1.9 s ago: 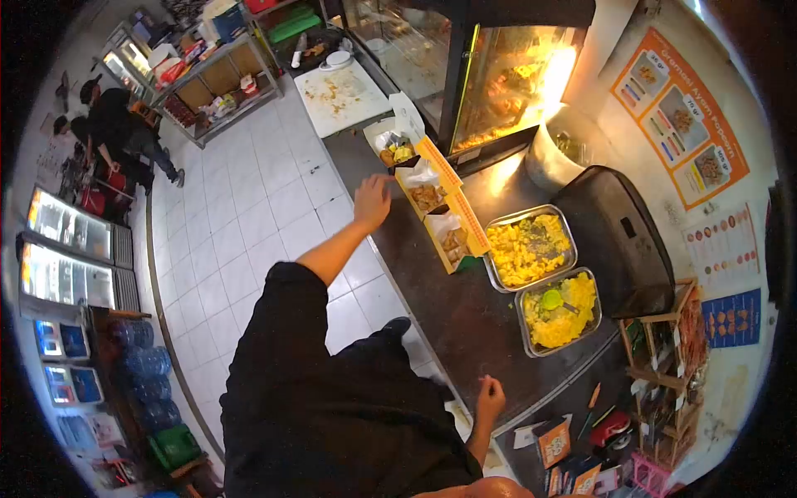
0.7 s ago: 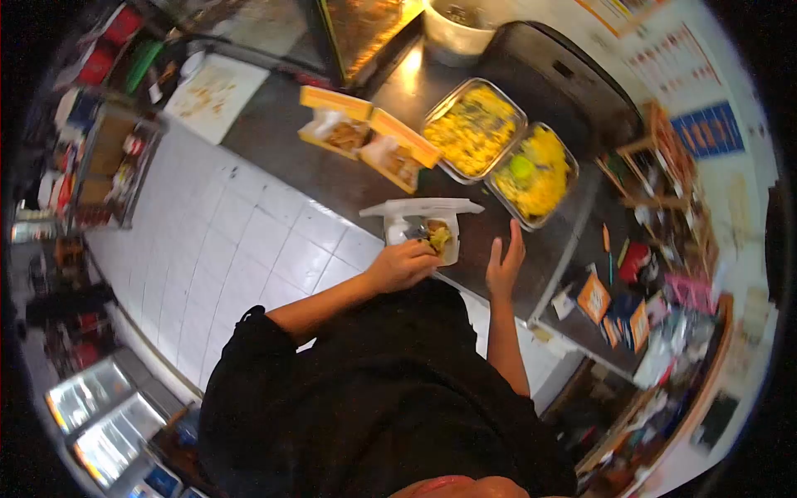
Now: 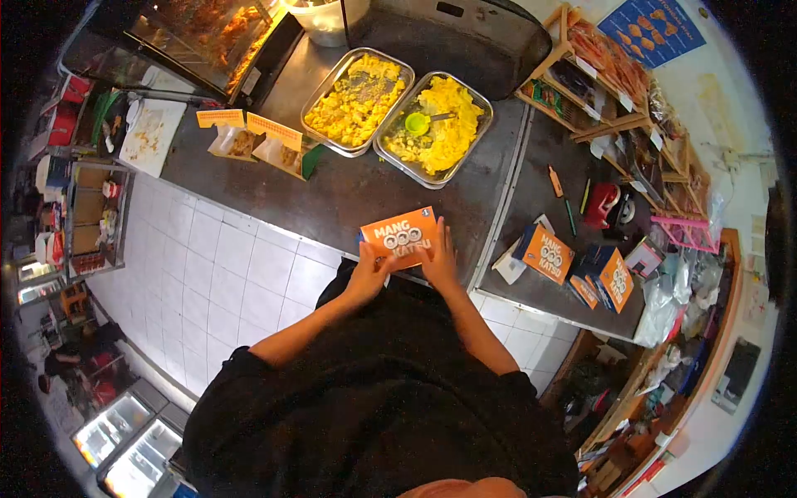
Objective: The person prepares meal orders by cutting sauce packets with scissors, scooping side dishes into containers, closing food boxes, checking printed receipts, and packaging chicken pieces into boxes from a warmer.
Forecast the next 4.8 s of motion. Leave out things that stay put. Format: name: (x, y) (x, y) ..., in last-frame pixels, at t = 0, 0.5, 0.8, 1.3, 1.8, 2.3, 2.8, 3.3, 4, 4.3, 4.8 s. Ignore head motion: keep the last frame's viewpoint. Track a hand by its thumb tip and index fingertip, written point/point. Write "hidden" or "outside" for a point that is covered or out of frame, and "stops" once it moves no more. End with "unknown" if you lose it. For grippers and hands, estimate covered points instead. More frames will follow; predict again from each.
orange Mang Katsu food box: (400, 239) (421, 223) (421, 230) (423, 233) (438, 242) (494, 241) (589, 270) (585, 269) (573, 269) (568, 268) (562, 267)
left hand: (395, 266)/(374, 240) (398, 201)/(384, 201) (392, 216)/(385, 209) (396, 244)/(426, 208) (409, 272)/(434, 229) (486, 262)/(489, 223) (574, 283)/(598, 257) (572, 285)/(595, 258) (567, 286)/(588, 263) (566, 290)/(590, 266) (563, 329)/(591, 308)
right hand: (420, 245)/(444, 217) (455, 218)/(463, 214) (449, 237)/(459, 234) (427, 259)/(420, 230) (431, 274)/(426, 250) (658, 245)/(653, 238) (630, 230)/(617, 235) (638, 249)/(632, 254) (572, 284)/(560, 292) (564, 288)/(557, 295) (441, 392)/(435, 395)

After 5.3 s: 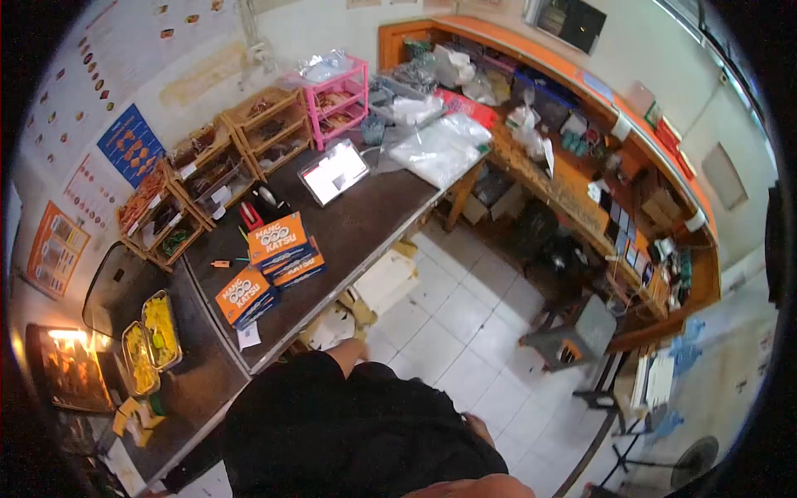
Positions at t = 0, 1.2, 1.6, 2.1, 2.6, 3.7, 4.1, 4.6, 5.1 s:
white printed order receipt: hidden (668, 242) (668, 242) (677, 240) (624, 202) (630, 184) (654, 187) (643, 196) (631, 204)
white printed order receipt: hidden hidden hidden hidden hidden (641, 176) (662, 186) (672, 188) (637, 214)
left hand: (372, 363)/(369, 356) (552, 188)/(550, 185) (561, 223)/(555, 226) (579, 212)/(572, 214) (629, 200)/(625, 202) (636, 180)/(631, 175) (652, 192)/(647, 192) (661, 195)/(658, 195) (632, 202)/(627, 203)
right hand: (465, 415)/(461, 415) (595, 278)/(586, 285) (669, 249)/(670, 257) (677, 246)/(674, 250) (627, 209)/(622, 212) (643, 172)/(639, 165) (671, 177)/(668, 174) (684, 178)/(679, 176) (635, 207)/(634, 207)

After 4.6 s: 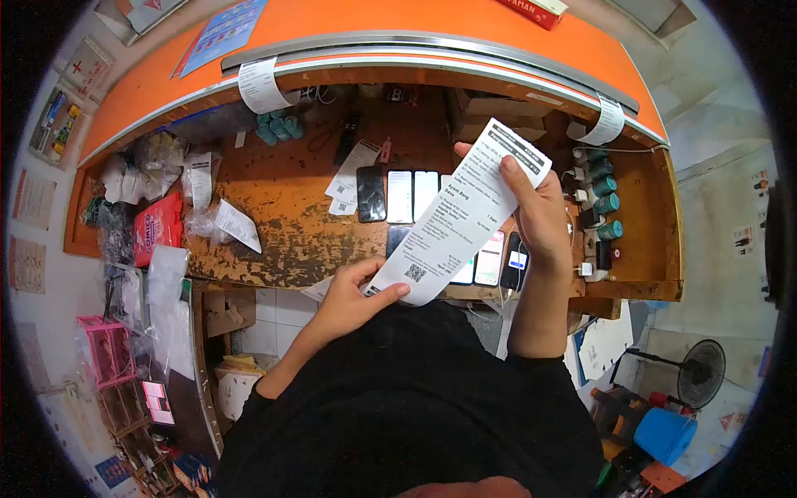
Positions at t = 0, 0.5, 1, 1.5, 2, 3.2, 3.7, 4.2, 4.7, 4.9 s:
white printed order receipt: (360, 298) (357, 302) (333, 293) (256, 307) (245, 288) (313, 278) (303, 293) (318, 276) (340, 291) (353, 284)
white printed order receipt: (458, 214) (394, 294) (386, 252) (302, 246) (340, 182) (347, 173) stops
white printed order receipt: hidden hidden hidden hidden hidden hidden (361, 278) (396, 243) (406, 233) (406, 233)
white printed order receipt: hidden hidden hidden hidden hidden hidden hidden hidden (395, 275) (383, 292)
left hand: (406, 288)/(403, 278) (362, 284)/(358, 284) (330, 277)/(333, 287) (263, 286)/(269, 299) (232, 284)/(239, 296) (318, 258)/(317, 264) (305, 280)/(301, 288) (307, 265)/(306, 275) (357, 293)/(345, 284) (369, 291)/(358, 278)
right hand: (504, 158)/(476, 152) (378, 287)/(381, 277) (339, 283)/(341, 274) (317, 210)/(317, 209) (353, 150)/(351, 149) (330, 263)/(333, 257) (388, 266)/(390, 263) (404, 223)/(402, 211) (416, 246)/(419, 236) (369, 275)/(371, 267)

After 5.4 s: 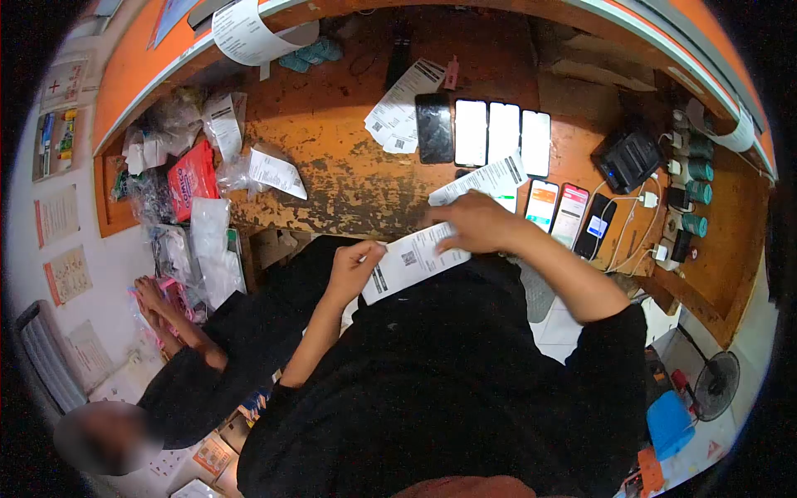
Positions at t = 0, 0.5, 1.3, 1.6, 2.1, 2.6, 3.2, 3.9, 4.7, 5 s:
white printed order receipt: (376, 281) (344, 264) (378, 265) (355, 277) (376, 303) (259, 351) (262, 405) (291, 382) (297, 408) (304, 436)
white printed order receipt: (481, 182) (481, 182) (473, 190) (436, 208) (395, 300) (281, 320) (253, 383) (276, 370) (295, 406) (302, 431)
white printed order receipt: (423, 254) (394, 113) (407, 98) (407, 98) (407, 98) (407, 98) (407, 98) hidden hidden hidden
left hand: (383, 248)/(381, 256) (330, 251)/(334, 267) (378, 286)/(382, 265) (346, 274)/(353, 259) (364, 305)/(379, 300) (263, 354)/(266, 341) (254, 413)/(253, 396) (290, 395)/(286, 382) (298, 403)/(299, 404) (306, 430)/(308, 434)
right hand: (438, 247)/(438, 231) (403, 88)/(402, 83) (506, 172)/(504, 158) (463, 202)/(457, 196) (370, 285)/(364, 278) (266, 338)/(262, 325) (243, 394)/(229, 400) (270, 373)/(259, 387) (293, 402)/(285, 415) (293, 433)/(292, 443)

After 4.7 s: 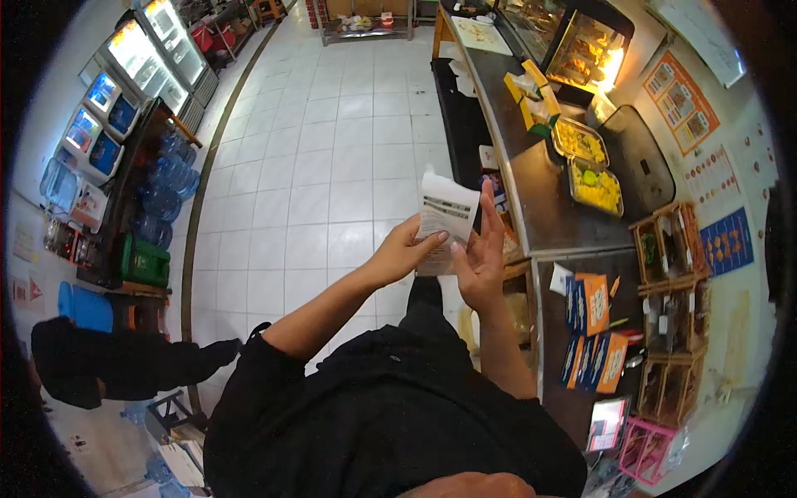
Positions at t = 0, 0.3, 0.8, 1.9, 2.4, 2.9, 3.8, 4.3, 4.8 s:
white printed order receipt: (445, 224) (429, 112) (359, 93) (470, 7) (508, 2) outside (496, 9) (481, 22) (480, 22)
white printed order receipt: (463, 209) (449, 108) (373, 91) (513, 17) (517, 9) (525, 1) (526, 4) (521, 8) (517, 8)
left hand: (446, 237)/(450, 227) (430, 131)/(426, 119) (363, 104)/(354, 98) (467, 8)/outside (504, 3)/outside outside (495, 9)/(500, 9) (480, 21)/(483, 24) (478, 21)/(481, 23)
right hand: (459, 249)/(479, 197) (460, 112)/(456, 80) (376, 91)/(372, 90) (517, 16)/(518, 18) (519, 7)/(523, 9) outside/(529, 1) (527, 1)/outside (521, 5)/(527, 5) (517, 5)/(523, 4)

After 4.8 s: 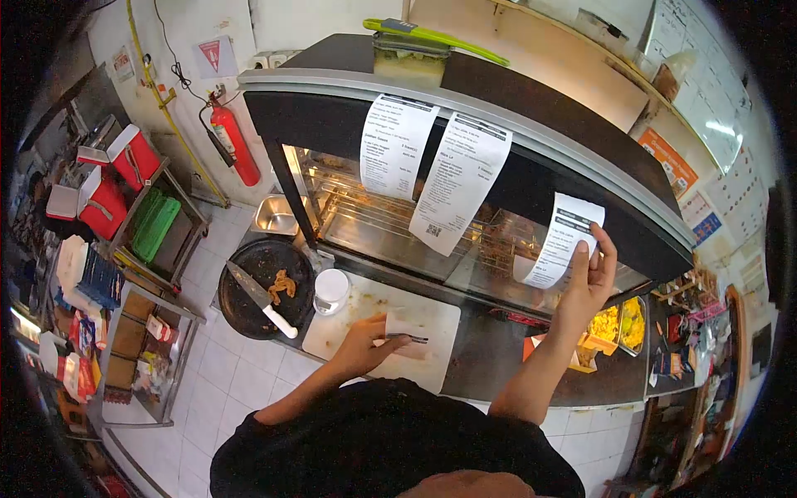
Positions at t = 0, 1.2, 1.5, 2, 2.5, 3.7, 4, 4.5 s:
white printed order receipt: (406, 334) (323, 321) (299, 340) (304, 338) (326, 329) (345, 327) (389, 305) (413, 300)
white printed order receipt: (563, 242) (325, 301) (294, 317) (303, 312) (326, 308) (346, 300) (390, 268) (422, 253)
long receipt with QR code: (461, 181) (355, 167) (303, 173) (296, 174) (304, 174) (305, 154) stops
left hand: (407, 340)/(409, 329) (319, 330)/(320, 318) (292, 340)/(291, 330) (299, 334)/(299, 323) (322, 332)/(325, 320) (338, 325)/(340, 315) (383, 294)/(386, 281) (399, 272)/(411, 272)
right hand: (582, 243)/(594, 226) (381, 135)/(380, 112) (313, 146)/(320, 126) (316, 129)/(333, 99) (318, 122)/(330, 119) (377, 297)/(384, 265) (402, 309)/(417, 283) (448, 287)/(445, 285)

